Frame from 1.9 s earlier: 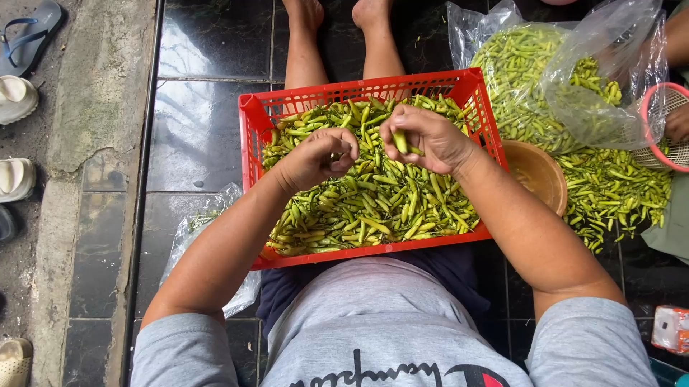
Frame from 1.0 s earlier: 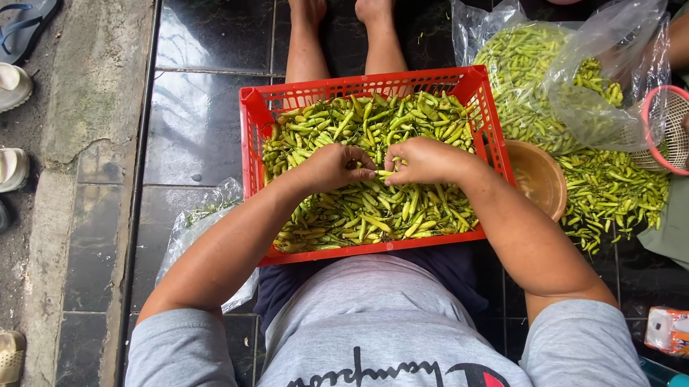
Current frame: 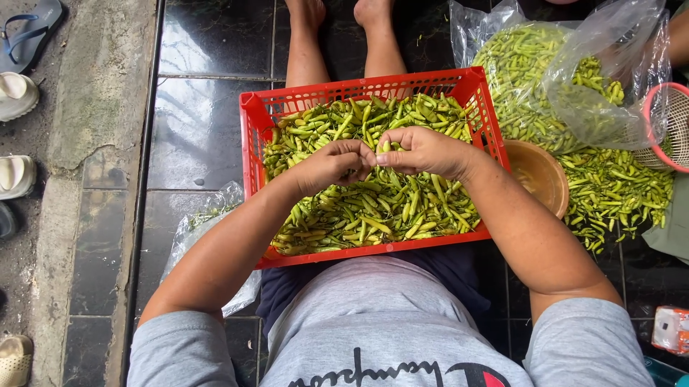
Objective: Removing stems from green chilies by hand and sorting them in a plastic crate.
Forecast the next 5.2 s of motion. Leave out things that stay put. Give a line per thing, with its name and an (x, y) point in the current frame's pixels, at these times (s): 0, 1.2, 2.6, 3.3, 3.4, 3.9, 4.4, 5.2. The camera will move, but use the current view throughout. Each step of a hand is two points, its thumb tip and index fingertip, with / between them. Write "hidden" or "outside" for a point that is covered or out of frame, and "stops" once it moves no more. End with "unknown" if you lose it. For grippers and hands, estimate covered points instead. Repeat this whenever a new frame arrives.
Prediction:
handful of green chilies: (389, 146) (395, 145) (392, 153) (401, 135) (402, 131) (402, 146) (421, 117) (406, 131)
left hand: (359, 166)/(372, 163) (368, 155)/(372, 159) (344, 134)/(350, 132) (369, 159)/(373, 163) (373, 164)/(373, 166) (372, 156)/(376, 159) (358, 149)/(360, 157) (377, 149)/(383, 162)
right hand: (380, 160)/(381, 162) (384, 141)/(383, 145) (380, 155)/(375, 145) (386, 141)/(382, 140) (386, 136)/(381, 131) (388, 123)/(388, 129) (407, 93)/(412, 103) (387, 136)/(386, 136)

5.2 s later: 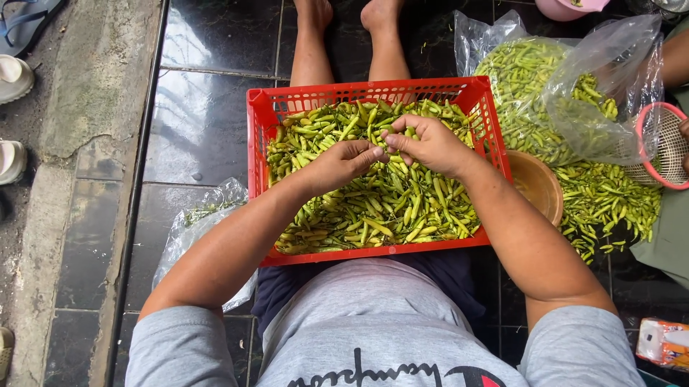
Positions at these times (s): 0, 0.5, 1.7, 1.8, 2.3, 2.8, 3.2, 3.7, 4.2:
handful of green chilies: (408, 134) (408, 149) (409, 139) (408, 141) (406, 156) (409, 150) (417, 127) (424, 136) (400, 153)
left hand: (381, 150)/(385, 164) (381, 155)/(385, 164) (386, 167)/(388, 172) (387, 168)/(388, 171) (384, 168)/(384, 180) (383, 157)/(385, 170) (383, 161)/(384, 177) (368, 139)/(369, 154) (360, 132)/(370, 134)
right hand: (390, 139)/(389, 139) (392, 135)/(383, 139) (404, 136)/(401, 140) (396, 137)/(393, 140) (387, 138)/(392, 150) (396, 122)/(388, 135) (415, 93)/(412, 111) (410, 117)/(407, 113) (396, 163)/(394, 157)

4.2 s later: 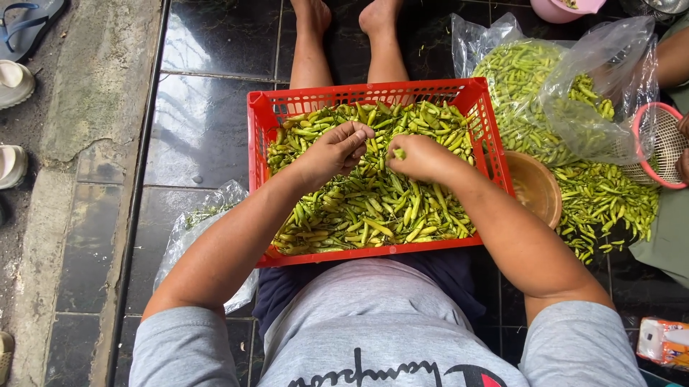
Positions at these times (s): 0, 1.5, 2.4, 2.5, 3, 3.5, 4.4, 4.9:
handful of green chilies: (399, 154) (409, 139) (398, 149) (398, 150) (396, 146) (397, 152) (402, 148) (404, 146)
left hand: (360, 132)/(370, 134) (362, 134)/(367, 133) (362, 163)/(358, 160) (365, 156)/(362, 152) (374, 138)/(373, 134) (367, 142)/(365, 145) (344, 133)/(352, 133) (356, 140)/(363, 146)
right hand: (395, 163)/(394, 157) (398, 113)/(403, 119) (386, 138)/(381, 132) (387, 138)/(380, 132) (371, 150)/(374, 144) (375, 157)/(376, 149) (365, 166)/(370, 157) (386, 153)/(383, 155)

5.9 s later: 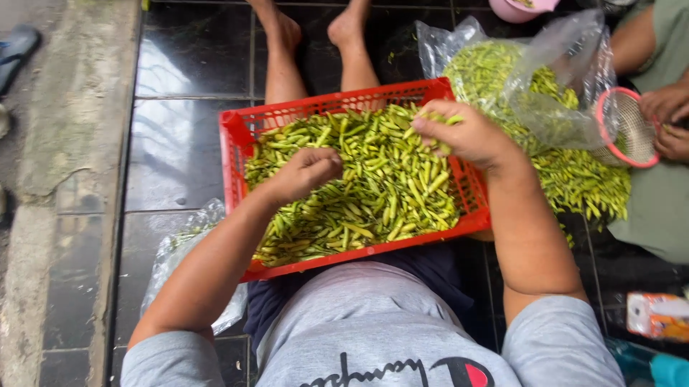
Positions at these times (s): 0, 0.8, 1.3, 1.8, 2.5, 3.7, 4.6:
left hand: (336, 163)/(341, 177) (324, 150)/(330, 164) (319, 151)/(329, 160) (317, 148)/(328, 156) (311, 141)/(325, 147) (308, 117)/(323, 120) (323, 137)/(322, 152)
right hand: (416, 124)/(414, 125) (532, 153)/(527, 151) (410, 134)/(406, 125) (373, 134)/(391, 114) (361, 139)/(370, 127) (365, 157)/(362, 157) (347, 184)/(340, 168)

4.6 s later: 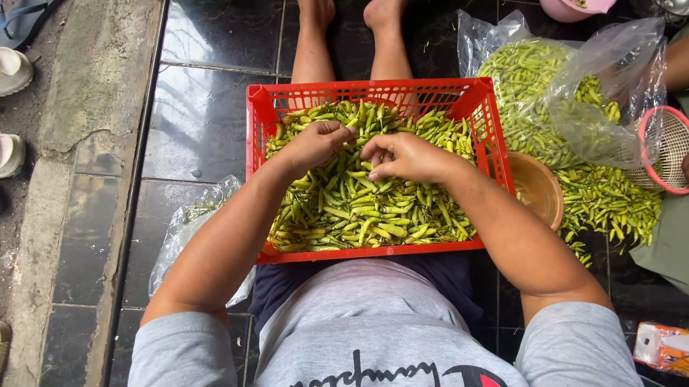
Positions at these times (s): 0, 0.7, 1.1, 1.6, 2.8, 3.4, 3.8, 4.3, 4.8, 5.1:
handful of green chilies: hidden (386, 132) (387, 124) (406, 130) (396, 122) (390, 130) (404, 133) (387, 135) (381, 168) (384, 162)
left hand: (353, 130)/(350, 145) (366, 145)/(364, 150) (373, 149)/(373, 148) (359, 141)/(365, 145) (373, 148)/(376, 146) (385, 161)/(376, 155) (366, 131)/(364, 136) (363, 134)/(360, 138) (344, 133)/(350, 129) (354, 136)/(358, 140)
right hand: (371, 181)/(366, 164) (370, 150)/(378, 139) (371, 131)/(385, 132) (399, 116)/(396, 111) (390, 126)/(388, 133) (385, 130)/(386, 140) (399, 110)/(394, 117) (372, 146)/(374, 131) (370, 179)/(369, 175) (373, 169)/(367, 166)

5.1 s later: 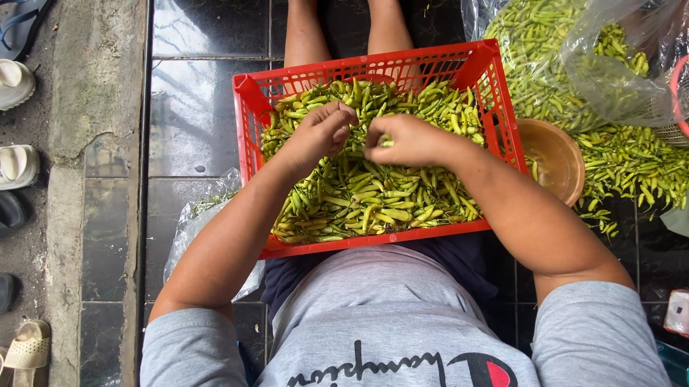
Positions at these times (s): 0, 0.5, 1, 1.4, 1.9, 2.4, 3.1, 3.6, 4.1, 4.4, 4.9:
handful of green chilies: (385, 141) (396, 106) (396, 118) (397, 112) (397, 111) (396, 110) (394, 134) (383, 121) (387, 116) (389, 113) (393, 109)
left hand: (349, 116)/(354, 121) (372, 135)/(373, 145) (367, 127)/(368, 142) (363, 128)/(367, 144) (341, 122)/(347, 125) (371, 138)/(373, 139) (368, 139)/(369, 145) (359, 123)/(358, 131) (350, 125)/(355, 127) (350, 133)/(366, 129) (381, 140)/(377, 144)
right hand: (374, 150)/(368, 147) (378, 115)/(372, 101) (383, 95)/(381, 107) (389, 84)/(382, 100) (357, 155)/(366, 152) (377, 120)/(380, 116) (375, 118)/(379, 123) (369, 114)/(376, 121) (404, 149)/(417, 144) (405, 151)/(411, 147) (379, 116)/(379, 109)

